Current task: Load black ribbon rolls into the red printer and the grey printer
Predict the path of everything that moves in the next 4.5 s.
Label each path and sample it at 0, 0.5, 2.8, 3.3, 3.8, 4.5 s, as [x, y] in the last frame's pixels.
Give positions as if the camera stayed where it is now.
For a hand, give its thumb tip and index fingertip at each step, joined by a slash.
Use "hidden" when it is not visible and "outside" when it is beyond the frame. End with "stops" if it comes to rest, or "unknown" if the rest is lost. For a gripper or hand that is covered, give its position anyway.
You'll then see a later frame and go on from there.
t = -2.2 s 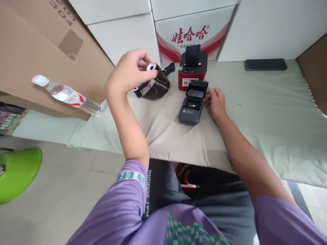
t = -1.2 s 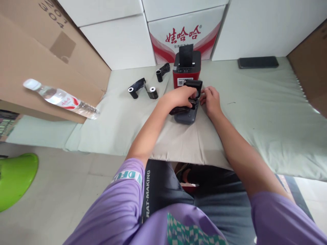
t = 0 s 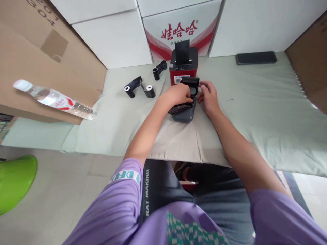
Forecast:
grey portable printer: [184, 113] [184, 113] [182, 111] [184, 110] [185, 110] [210, 68]
black ribbon roll: [188, 101] [185, 102] [187, 98] [187, 98] [189, 98] [225, 55]
left hand: [191, 101]/[188, 102] [181, 112]/[180, 102] [172, 104]/[181, 93] [174, 100]/[181, 93] [176, 98]/[181, 97] [177, 100]/[180, 95]
right hand: [201, 81]/[198, 84] [203, 82]/[195, 83] [185, 100]/[187, 94] [185, 99]/[189, 95] [192, 106]/[200, 91] [202, 79]/[236, 52]

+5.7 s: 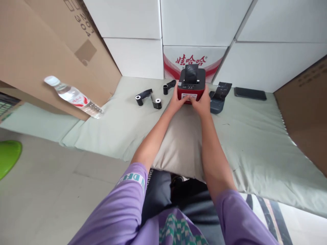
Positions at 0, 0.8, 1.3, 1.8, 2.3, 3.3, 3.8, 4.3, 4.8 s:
red printer with black lid: [191, 86] [190, 118] [191, 116] [189, 116] [189, 118] [189, 115] stops
black ribbon roll: [191, 74] [191, 110] [191, 109] [190, 110] [190, 108] [191, 103] [187, 99] [182, 96] [177, 92]
left hand: [189, 95]/[179, 78] [184, 131]/[176, 111] [184, 131]/[177, 114] [183, 130]/[177, 115] [176, 123]/[178, 114] [172, 122]/[177, 112] [188, 93]/[193, 108] [184, 114]/[189, 114] [179, 99]/[178, 88]
right hand: [186, 95]/[201, 81] [187, 134]/[201, 117] [183, 134]/[201, 117] [182, 134]/[199, 119] stops

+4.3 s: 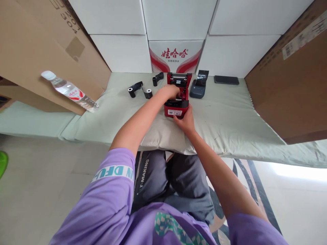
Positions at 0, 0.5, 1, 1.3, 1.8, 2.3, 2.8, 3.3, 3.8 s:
black ribbon roll: [169, 82] [164, 80] [134, 77] [134, 82] [135, 84] [138, 86] [131, 92] [130, 91] [117, 89]
left hand: [173, 101]/[177, 101] [167, 85]/[165, 77] [143, 75]/[137, 78] [135, 73]/[129, 82] [138, 81]/[131, 84] [149, 83]/[140, 88] [137, 81]/[134, 93] [139, 88]/[135, 94] [139, 81]/[140, 87]
right hand: [174, 116]/[185, 102] [173, 116]/[185, 102] [173, 116]/[185, 102] [173, 116]/[185, 102] [174, 116]/[185, 103] [173, 116]/[185, 102] [173, 116]/[185, 102] [174, 116]/[185, 103] [178, 123]/[176, 123]

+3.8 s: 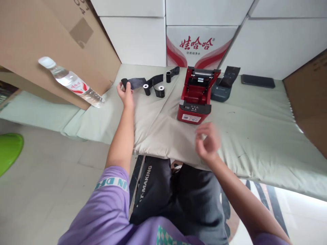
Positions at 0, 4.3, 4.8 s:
black ribbon roll: [124, 84] [213, 96] [206, 94]
left hand: [151, 75]/[152, 83] [199, 102]/[201, 104] [197, 103]/[201, 99]

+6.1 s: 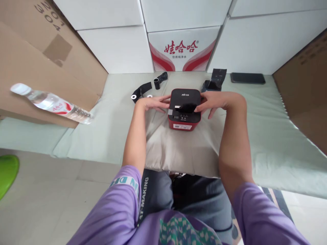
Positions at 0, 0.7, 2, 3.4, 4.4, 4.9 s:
grey portable printer: [211, 86] [211, 86] [210, 86] [180, 113] [183, 114] [183, 113]
red printer with black lid: [184, 110] [185, 107] [181, 81] stops
black ribbon roll: [217, 80] [217, 80] [217, 76] [182, 102] stops
black ribbon roll: [188, 108] [189, 105] [184, 71] stops
left hand: [173, 108]/[178, 99] [177, 126]/[172, 93] [182, 90]/[171, 74] [172, 104]/[175, 101] [172, 108]/[174, 102] [171, 106]/[175, 103]
right hand: [191, 114]/[191, 106] [186, 125]/[192, 92] [198, 88]/[213, 74] [171, 121]/[195, 98] [180, 127]/[192, 94] [179, 128]/[195, 93]

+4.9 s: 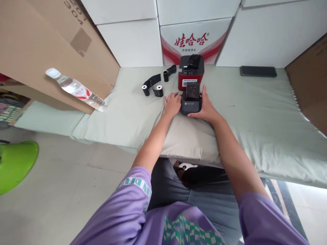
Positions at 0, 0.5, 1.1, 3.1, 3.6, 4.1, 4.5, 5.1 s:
black ribbon roll: [192, 92] [192, 94] [192, 94] hidden [123, 89] [138, 90] stops
black ribbon roll: [146, 90] [146, 90] [146, 90] [146, 90] [146, 90] [146, 90] [144, 90] [184, 66]
right hand: [186, 117]/[203, 84] [191, 107]/[204, 82] [197, 99]/[210, 79] [198, 93]/[202, 88] [198, 93]/[200, 89] stops

